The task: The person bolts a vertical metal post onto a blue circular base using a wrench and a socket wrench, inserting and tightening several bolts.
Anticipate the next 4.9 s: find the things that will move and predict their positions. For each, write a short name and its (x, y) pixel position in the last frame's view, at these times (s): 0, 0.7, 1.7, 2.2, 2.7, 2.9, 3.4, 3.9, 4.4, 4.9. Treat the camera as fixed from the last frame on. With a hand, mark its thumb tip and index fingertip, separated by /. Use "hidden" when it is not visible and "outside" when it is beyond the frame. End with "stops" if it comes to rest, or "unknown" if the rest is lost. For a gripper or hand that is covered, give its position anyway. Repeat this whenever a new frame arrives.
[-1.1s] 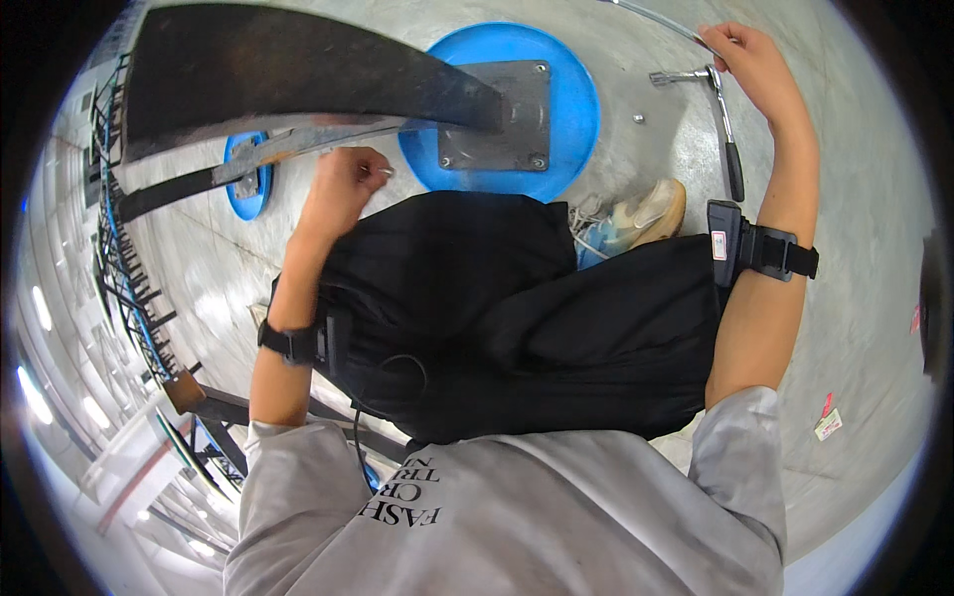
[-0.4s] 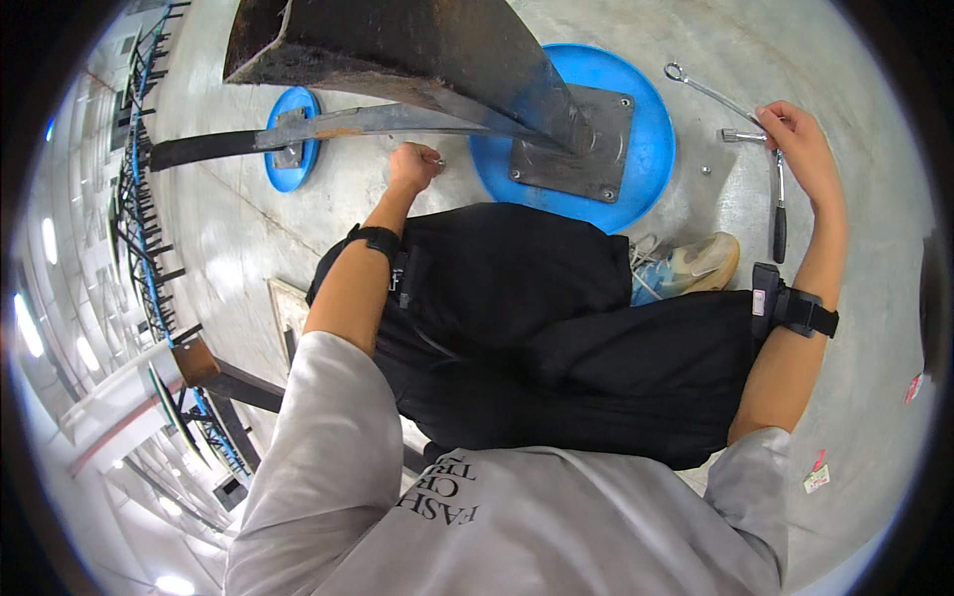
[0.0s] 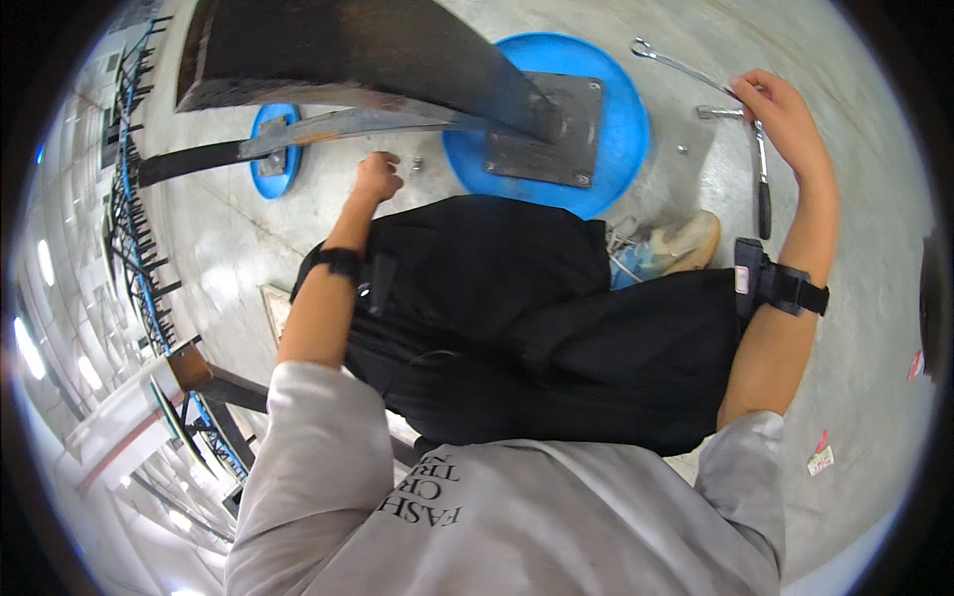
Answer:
silver combination wrench: (689, 70) (701, 52) (679, 67) (705, 42) (769, 96) (723, 117) (752, 260) (749, 371) (836, 372) (728, 127)
ratchet socket wrench with black handle: (762, 167) (762, 167) (762, 167) (762, 167) (762, 167) (754, 164) (746, 315) (722, 402) (746, 408) hidden
small silver nut: (683, 149) hidden (404, 183) (395, 187) (411, 178) stops
left hand: (399, 178)/(399, 164) (664, 150)/(665, 144) (404, 191)/(401, 188) (402, 192)/(386, 183) (471, 219)/(471, 201) (484, 230)/(480, 211) (540, 197)/(538, 187) (511, 198)/(511, 190) (523, 191)/(527, 179) (535, 204)/(530, 219)
right hand: (733, 85)/(737, 94) (739, 73)/(739, 82) (723, 81)/(728, 94) (736, 76)/(744, 89) (754, 138)/(773, 155) (747, 157)/(762, 161) (799, 365)/(804, 367) (726, 391)/(726, 404) (824, 396)/(811, 397) (800, 193)/(805, 213)

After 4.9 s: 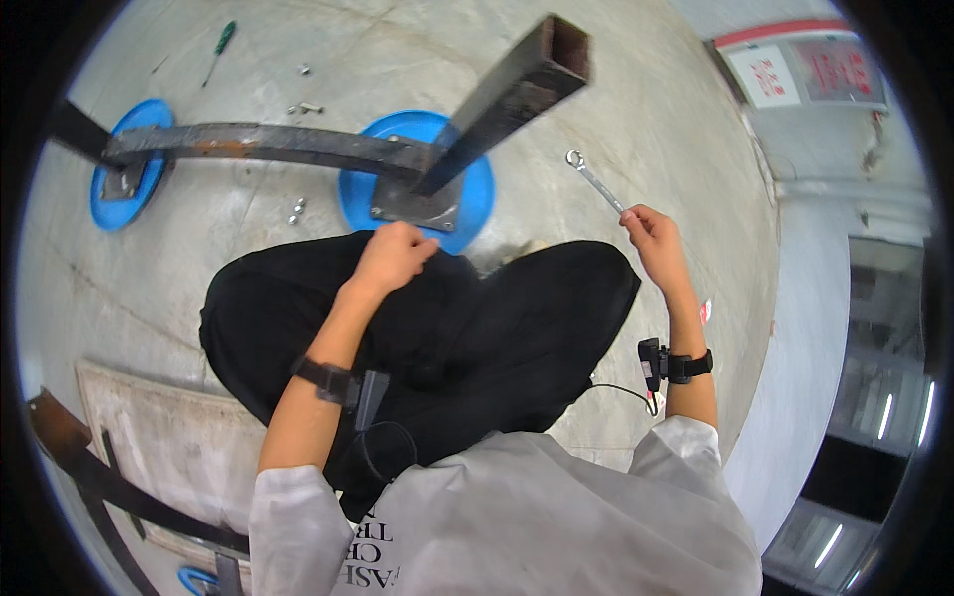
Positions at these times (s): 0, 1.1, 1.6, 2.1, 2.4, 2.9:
silver combination wrench: (599, 185) (422, 149) (429, 150) stops
left hand: (435, 242)/(422, 258) (468, 257)/(457, 258) (475, 254)/(458, 257) (508, 230)/(484, 229) (537, 188)/(518, 167) (537, 139)/(532, 75)
right hand: (625, 215)/(625, 227) (455, 159)/(459, 171) (464, 166)/(464, 157) (480, 160)/(464, 129) stops

